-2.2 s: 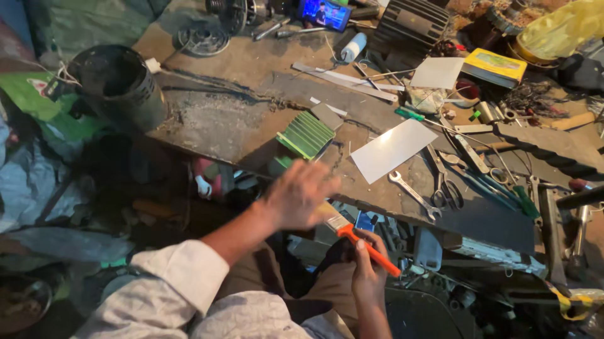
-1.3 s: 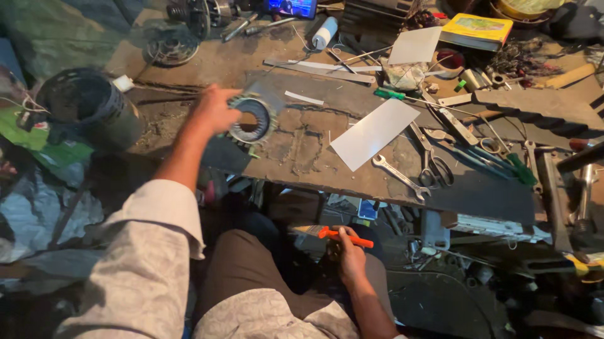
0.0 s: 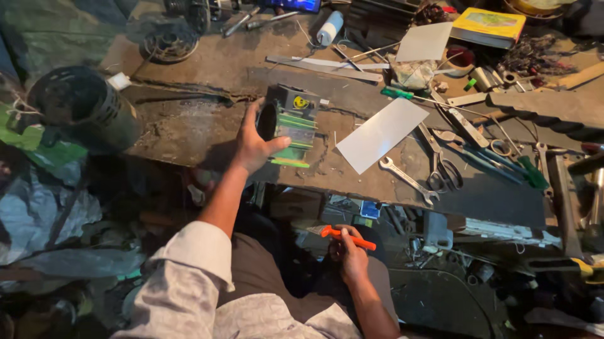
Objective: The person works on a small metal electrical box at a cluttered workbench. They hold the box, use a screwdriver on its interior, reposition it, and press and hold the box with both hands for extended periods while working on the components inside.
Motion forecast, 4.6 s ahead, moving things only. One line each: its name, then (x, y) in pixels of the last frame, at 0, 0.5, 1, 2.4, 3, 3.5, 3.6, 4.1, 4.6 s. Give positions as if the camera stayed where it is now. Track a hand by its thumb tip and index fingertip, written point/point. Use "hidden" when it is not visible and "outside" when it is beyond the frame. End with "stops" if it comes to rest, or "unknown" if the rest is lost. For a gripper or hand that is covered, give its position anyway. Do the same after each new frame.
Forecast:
green finned motor housing with electrical box: (288, 127) (291, 129) (277, 133) (295, 139) stops
orange-handled paintbrush: (335, 234) (349, 185) (341, 161) (389, 136) stops
left hand: (291, 137)/(265, 90) (294, 148)/(257, 93) (287, 153)/(247, 102) (288, 113)/(275, 106) (285, 107)/(283, 101) (286, 108)/(287, 110) (287, 108)/(287, 112) (279, 110)/(285, 107) (276, 112)/(283, 106)
right hand: (344, 224)/(336, 222) (366, 191)/(364, 181) (355, 165)/(352, 156) (402, 164)/(409, 155) (405, 168)/(412, 158) (404, 168)/(412, 161) (405, 168)/(413, 161) (407, 170)/(413, 165) (406, 171)/(412, 166)

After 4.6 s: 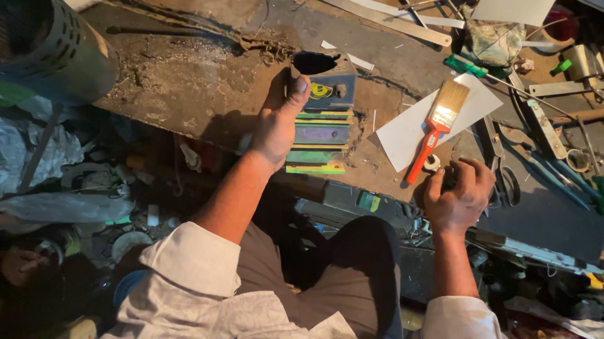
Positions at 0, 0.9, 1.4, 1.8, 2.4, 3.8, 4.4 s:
left hand: (299, 81)/(308, 68) (300, 80)/(310, 71) (299, 84)/(309, 67) (299, 90)/(305, 67) (299, 103)/(302, 71) (293, 97)/(301, 71) (287, 65)/(315, 74)

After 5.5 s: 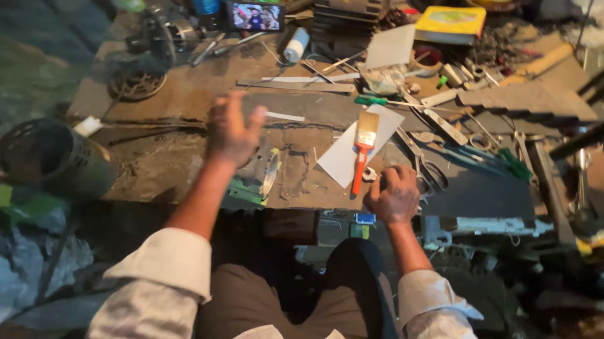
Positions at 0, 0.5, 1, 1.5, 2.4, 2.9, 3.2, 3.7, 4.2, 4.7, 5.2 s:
left hand: (263, 108)/(244, 93) (282, 123)/(267, 129) (281, 122)/(267, 133) stops

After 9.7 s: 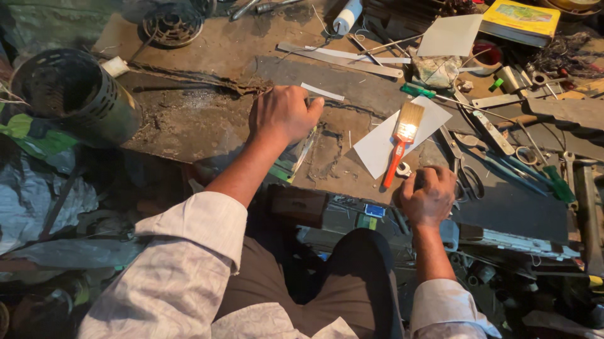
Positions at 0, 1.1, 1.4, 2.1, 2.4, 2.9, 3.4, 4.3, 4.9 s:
right hand: (412, 176)/(419, 174) (412, 175)/(418, 173) (411, 176)/(417, 175) (412, 176)/(417, 174) (412, 177)/(418, 174) (400, 171)/(407, 163) (332, 161)/(332, 150) (354, 153)/(374, 152) (384, 151)/(394, 152)

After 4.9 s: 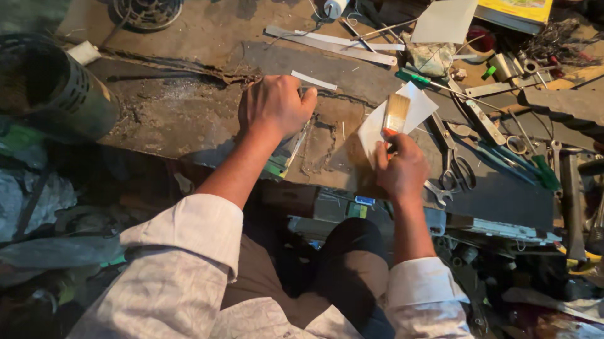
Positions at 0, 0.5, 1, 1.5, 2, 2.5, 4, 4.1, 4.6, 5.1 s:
right hand: (378, 141)/(387, 142) (380, 145)/(398, 142) (395, 144)/(406, 145) (409, 146)/(423, 137) (411, 148)/(420, 137) (415, 149)/(423, 136) (405, 147)/(413, 143) stops

